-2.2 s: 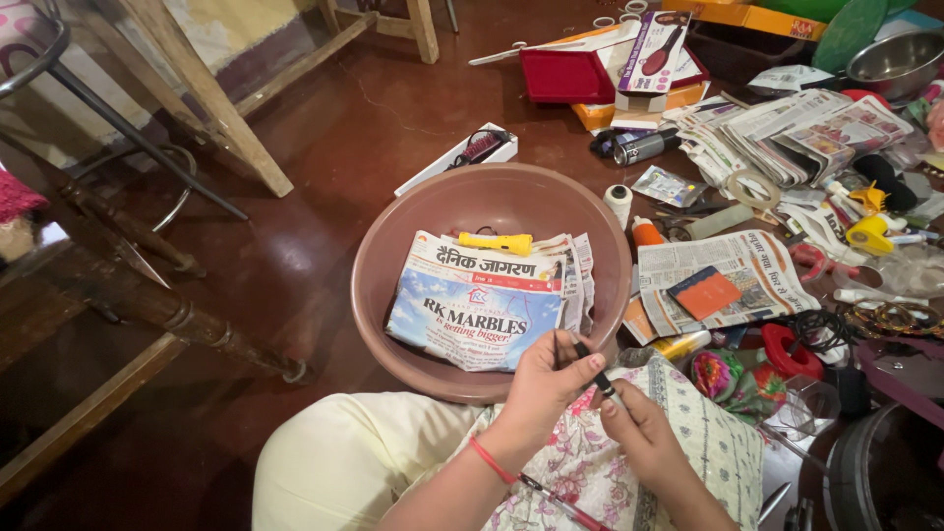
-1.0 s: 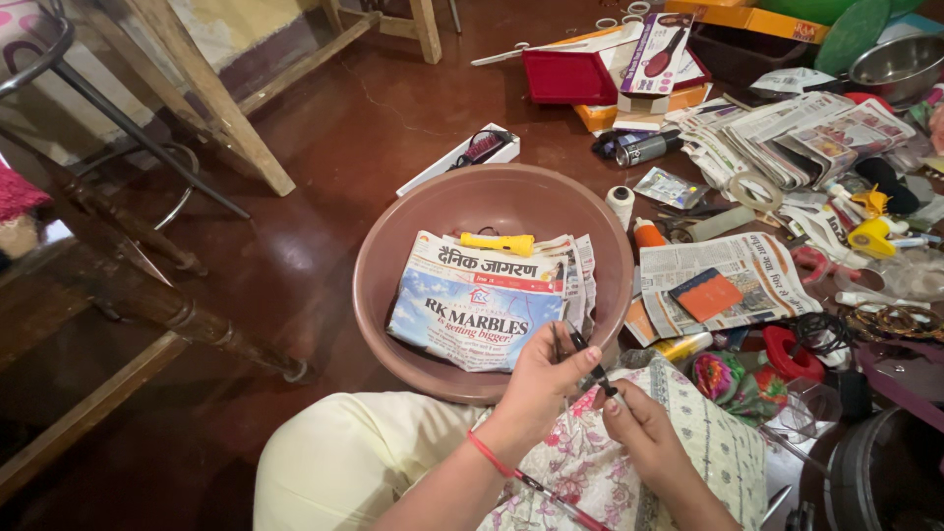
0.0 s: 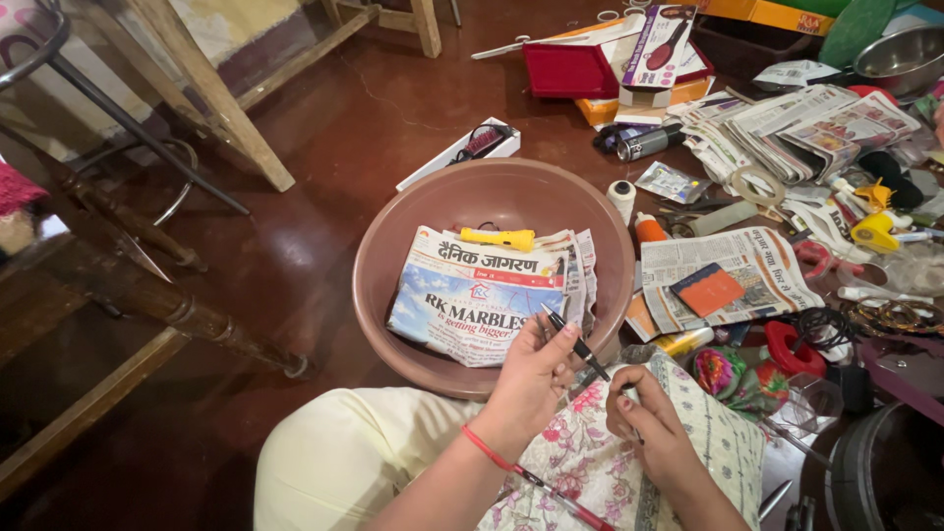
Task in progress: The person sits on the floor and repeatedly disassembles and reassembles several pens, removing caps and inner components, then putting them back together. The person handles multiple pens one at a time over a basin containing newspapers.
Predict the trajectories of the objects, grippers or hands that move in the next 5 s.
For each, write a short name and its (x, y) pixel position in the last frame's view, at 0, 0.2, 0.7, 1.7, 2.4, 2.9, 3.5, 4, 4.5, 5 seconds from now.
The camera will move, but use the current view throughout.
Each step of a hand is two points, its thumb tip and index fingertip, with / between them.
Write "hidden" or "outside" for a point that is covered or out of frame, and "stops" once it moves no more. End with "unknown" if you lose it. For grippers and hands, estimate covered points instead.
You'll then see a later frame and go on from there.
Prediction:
black and silver pen: (587, 355) (595, 366) (601, 375) (598, 369) (603, 374) (599, 373) (601, 378) (594, 376) (594, 376) (587, 372)
left hand: (571, 327)/(560, 326) (582, 334)/(565, 335) (589, 343)/(574, 342) (591, 343)/(596, 340) (585, 344)/(613, 332) (583, 343)/(596, 340) (602, 351)/(597, 347) (592, 341)/(581, 354) (574, 335)/(582, 336) (564, 329)/(582, 336)
right hand: (619, 400)/(615, 392) (621, 393)/(607, 387) (611, 394)/(603, 399) (611, 395)/(608, 403) (616, 398)/(613, 403) (610, 394)/(606, 399) (608, 400)/(602, 404) (608, 396)/(594, 396) (635, 381)/(612, 393) (633, 383)/(607, 389)

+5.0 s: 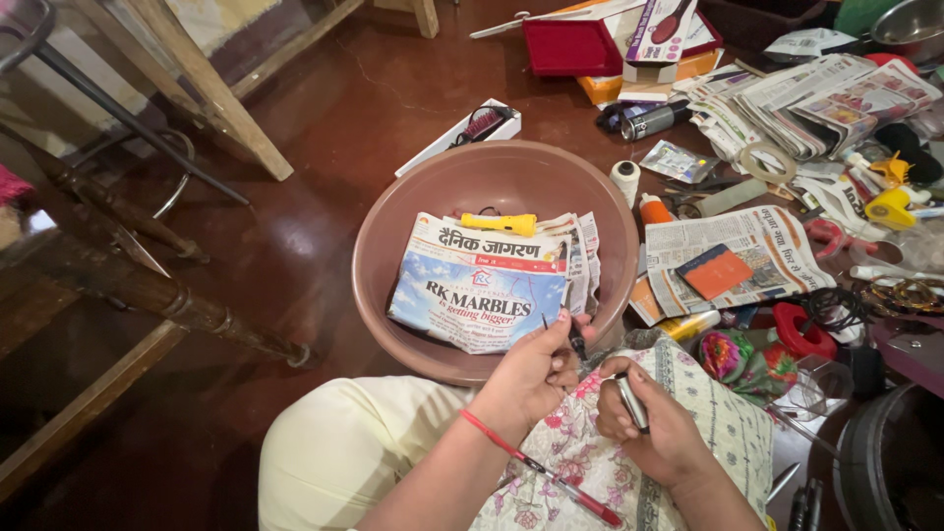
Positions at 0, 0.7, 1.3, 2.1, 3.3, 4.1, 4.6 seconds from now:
black and silver pen: (586, 358) (593, 356) (588, 357) (596, 368) (600, 368) (610, 379) (597, 368)
left hand: (562, 315)/(580, 322) (562, 315)/(568, 313) (567, 318)/(564, 316) (589, 334)/(584, 331) (594, 348)/(589, 344) (599, 360)/(613, 344) (577, 348)/(587, 335)
right hand: (632, 369)/(606, 375) (623, 384)/(600, 383) (612, 380)/(594, 382) (606, 399)/(594, 372) (602, 387)/(595, 385) (630, 385)/(603, 380) (627, 376)/(605, 396)

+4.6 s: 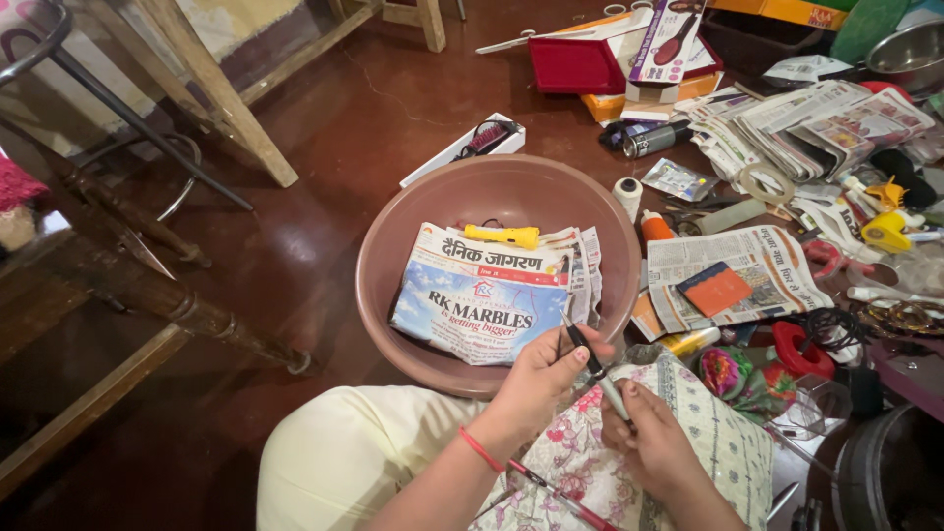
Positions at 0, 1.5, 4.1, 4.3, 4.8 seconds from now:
black and silver pen: (600, 376) (594, 369) hidden (609, 346) (612, 362)
left hand: (582, 355)/(592, 342) (578, 345)/(580, 329) outside (448, 319)/(440, 288) (598, 338)/(605, 322)
right hand: (630, 385)/(608, 404) (626, 393)/(611, 414) (567, 332)/(560, 332) (628, 373)/(621, 369) (639, 388)/(623, 399)

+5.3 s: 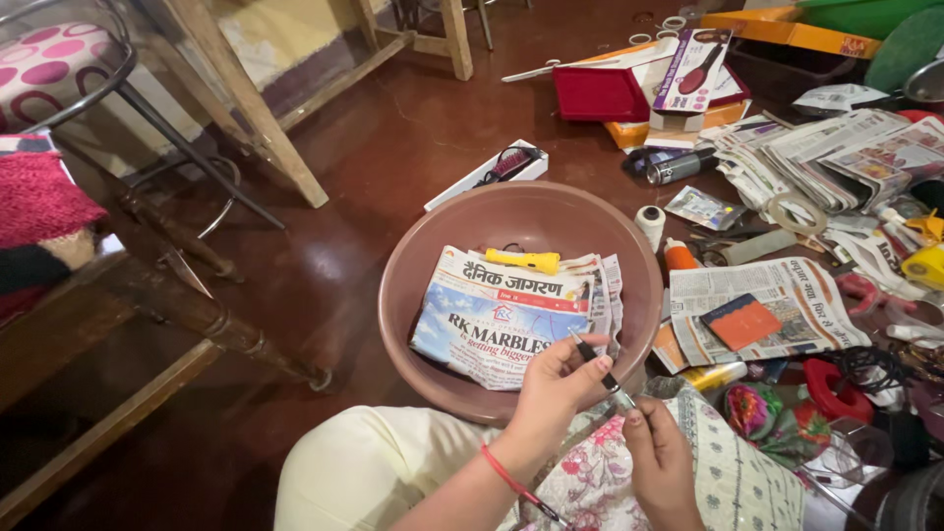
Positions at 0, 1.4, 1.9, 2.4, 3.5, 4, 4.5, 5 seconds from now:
black and silver pen: (612, 386) (595, 387) (588, 299) (552, 298) (527, 278) (533, 278) stops
left hand: (606, 364)/(608, 341) (571, 360)/(586, 342) (512, 346)/(550, 334) (448, 326)/(460, 329) (454, 306)/(461, 312) (456, 307)/(464, 313) stops
right hand: (634, 415)/(624, 422) (625, 413)/(612, 422) (601, 335)/(559, 336) (570, 301)/(571, 293) (506, 281)/(510, 279) (514, 282)/(518, 281) (518, 283)/(523, 283) (523, 282)/(530, 285)

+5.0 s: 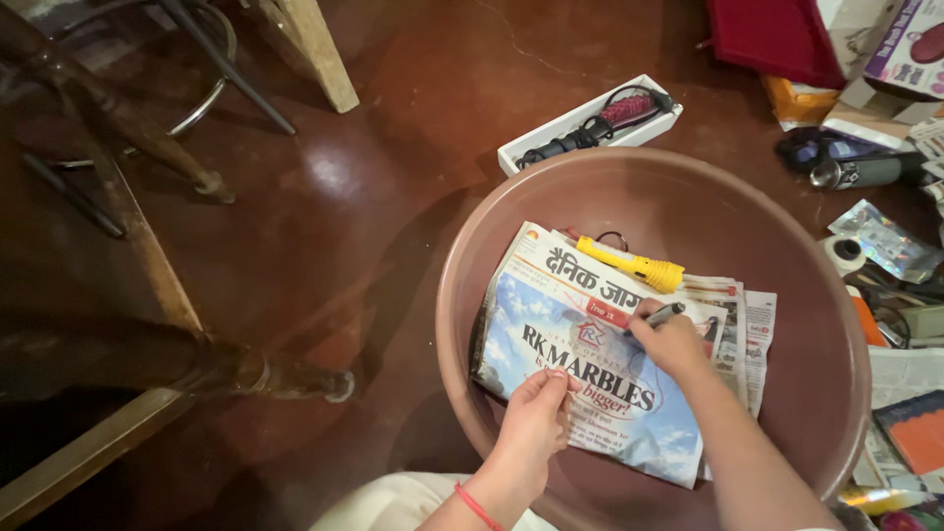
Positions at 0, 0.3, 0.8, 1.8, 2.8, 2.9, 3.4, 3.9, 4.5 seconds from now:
black and silver pen: (656, 317) (636, 299) (636, 285) (695, 312) (671, 298) (658, 297) (675, 295) (672, 296) (645, 303)
left hand: (561, 377)/(572, 392) (616, 412)/(604, 366) (553, 375)/(547, 327) (571, 395)/(575, 334) (572, 399)/(578, 334) (570, 394)/(577, 334) (575, 396)/(579, 333) (574, 392)/(579, 333) (565, 378)/(578, 334)
right hand: (633, 319)/(637, 320) (611, 299)/(611, 293) (603, 291)/(603, 287) (663, 320)/(662, 322) (643, 299)/(643, 296) (629, 299)/(627, 293) (649, 302)/(650, 302) (644, 294)/(645, 292) (626, 301)/(628, 298)

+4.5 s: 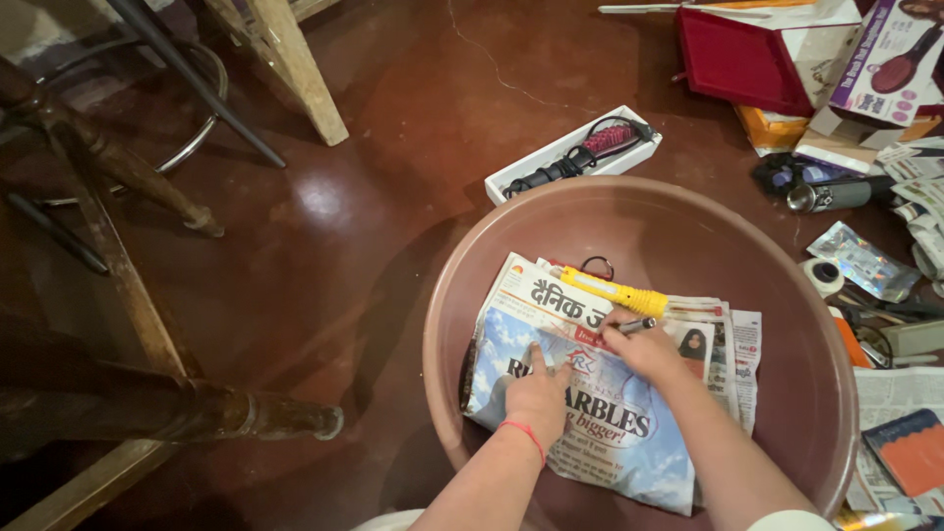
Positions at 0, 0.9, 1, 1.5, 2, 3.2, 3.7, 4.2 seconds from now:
black and silver pen: (631, 326) outside outside outside outside outside outside outside
left hand: (555, 407)/(566, 360) (681, 493)/(698, 474) outside/(723, 520) outside unknown
right hand: (612, 325)/(614, 321) outside outside outside outside outside outside outside

